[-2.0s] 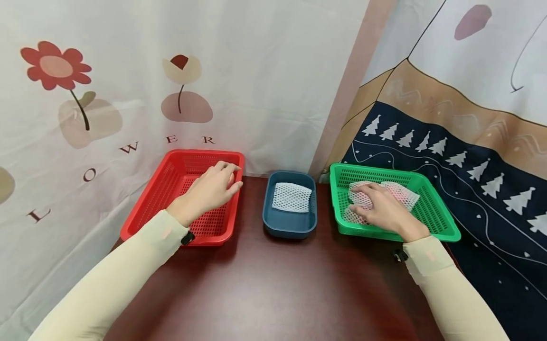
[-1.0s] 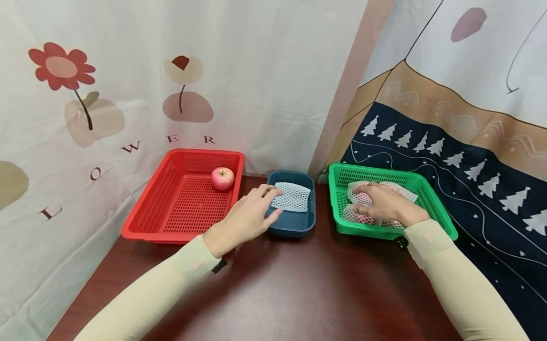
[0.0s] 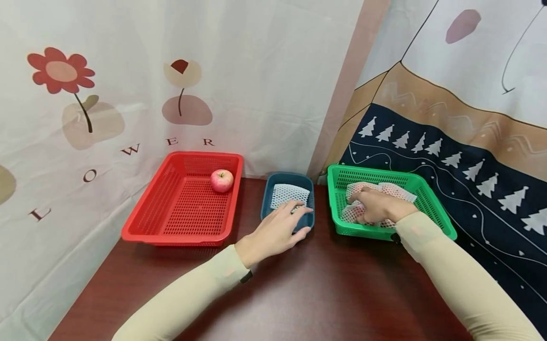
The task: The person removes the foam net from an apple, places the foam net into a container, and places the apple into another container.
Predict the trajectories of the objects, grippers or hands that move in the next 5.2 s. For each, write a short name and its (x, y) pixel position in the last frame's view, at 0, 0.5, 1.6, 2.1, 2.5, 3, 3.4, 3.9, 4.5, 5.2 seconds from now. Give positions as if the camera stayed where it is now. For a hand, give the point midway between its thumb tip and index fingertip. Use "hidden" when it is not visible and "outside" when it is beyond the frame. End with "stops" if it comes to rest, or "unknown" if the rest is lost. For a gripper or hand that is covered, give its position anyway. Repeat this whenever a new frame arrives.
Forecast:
red-yellow apple: (354, 215) (354, 215) (354, 215) (354, 215) (353, 215) (353, 215) (353, 214) (353, 211) (354, 206) (355, 203)
white foam net sleeve: (352, 214) (352, 214) (352, 214) (352, 214) (352, 215) (351, 215) (352, 214) (352, 211) (351, 206) (352, 203)
left hand: (304, 221) (319, 218) (334, 213) stops
right hand: (345, 213) (346, 214) (347, 216) (347, 216) (347, 217) (348, 218) (349, 216) (346, 212) (343, 206) (342, 202)

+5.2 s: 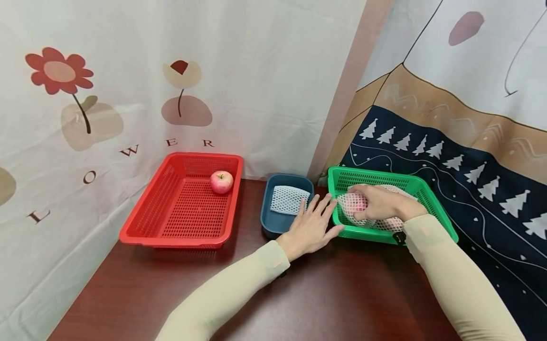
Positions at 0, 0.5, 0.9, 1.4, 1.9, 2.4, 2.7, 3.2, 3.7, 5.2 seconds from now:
red-yellow apple: (356, 206) (356, 203) (356, 201) (352, 202) (348, 206) (345, 209) (337, 215) (322, 227) (310, 240) (299, 262)
white foam net sleeve: (353, 206) (353, 203) (352, 201) (349, 202) (346, 206) (342, 209) (334, 215) (320, 228) (308, 241) (297, 263)
left hand: (333, 213) (326, 215) (319, 216) (311, 219) (305, 223) (294, 225) (289, 227) (280, 232) (271, 238) (261, 250)
right hand: (343, 204) (343, 202) (342, 200) (339, 202) (336, 205) (331, 208) (324, 214) (308, 227) (298, 238) (289, 259)

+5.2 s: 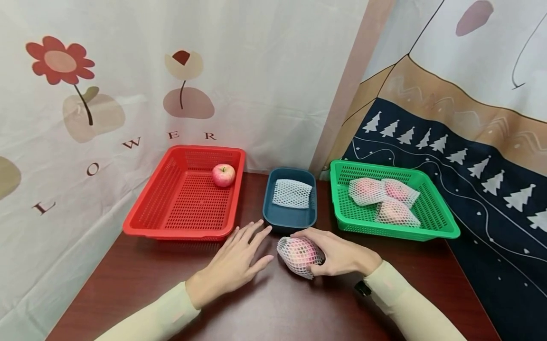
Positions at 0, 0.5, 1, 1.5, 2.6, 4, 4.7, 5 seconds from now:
red-yellow apple: (302, 255) (300, 253) (299, 254) (298, 252) (292, 242) (284, 235) (280, 230) (278, 227)
white foam net sleeve: (299, 256) (298, 253) (296, 254) (297, 252) (291, 241) (294, 235) (295, 230) (293, 226)
left hand: (263, 243) (265, 243) (267, 242) (268, 243) (272, 239) (280, 239) (276, 234) (274, 231)
right hand: (292, 252) (288, 254) (289, 255) (288, 253) (279, 242) (278, 229) stops

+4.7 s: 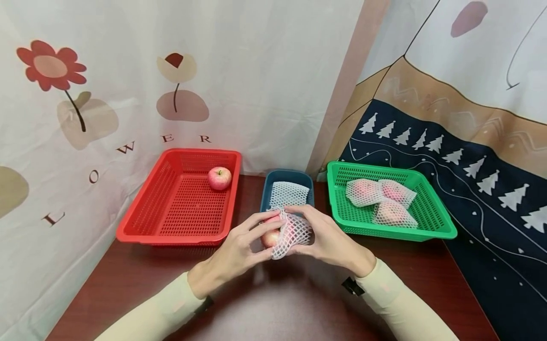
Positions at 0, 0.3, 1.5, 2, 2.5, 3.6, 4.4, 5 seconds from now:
red-yellow apple: (278, 234) (275, 231) (270, 230) (267, 227) (265, 224) (261, 222) stops
white foam net sleeve: (292, 234) (290, 230) (287, 229) (287, 226) (293, 222) (299, 200) (288, 189) (282, 185)
left hand: (274, 238) (271, 235) (268, 233) (267, 232) stops
right hand: (278, 232) (278, 234) (285, 229) (284, 222) (291, 217) (297, 194) (286, 181) (278, 179)

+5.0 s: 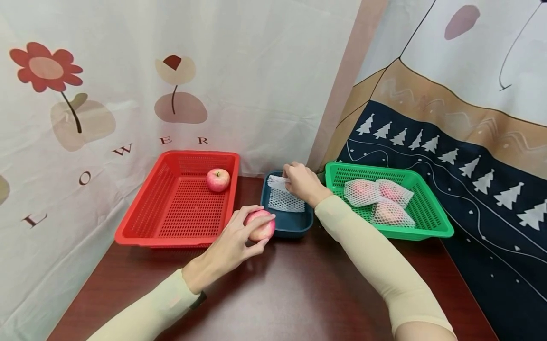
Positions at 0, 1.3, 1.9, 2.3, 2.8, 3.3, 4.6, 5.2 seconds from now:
red-yellow apple: (260, 225) (261, 226) (262, 227) (262, 223) (256, 217) (246, 209) (212, 187) (200, 182)
white foam net sleeve: (280, 186) (276, 199) (278, 199) (283, 200) stops
left hand: (263, 231) (264, 232) (266, 231) (265, 228) (258, 220) (248, 211) (209, 188) (198, 181)
right hand: (277, 180) (272, 210) (273, 210) (272, 207) (274, 204) (277, 207) (294, 204) (305, 201)

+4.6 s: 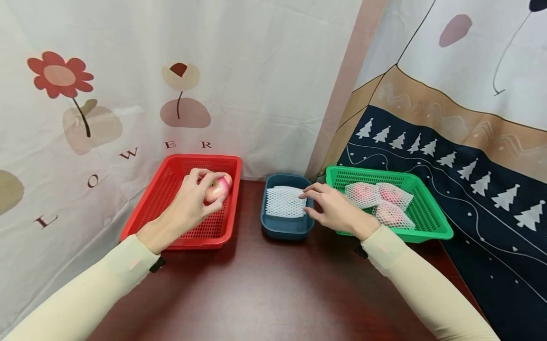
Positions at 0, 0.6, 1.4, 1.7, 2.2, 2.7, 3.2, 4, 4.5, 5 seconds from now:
red-yellow apple: (215, 189) (204, 184) (197, 177) (196, 174) (194, 171) (194, 176) (197, 179) (198, 184) (197, 184) hidden
left hand: (213, 189) (202, 183) (194, 175) (193, 172) (192, 168) (191, 173) (195, 176) (194, 177) (194, 172) (213, 169)
right hand: (295, 206) (306, 203) (321, 199) (327, 196) (336, 195) (338, 195) (345, 195) (350, 194) stops

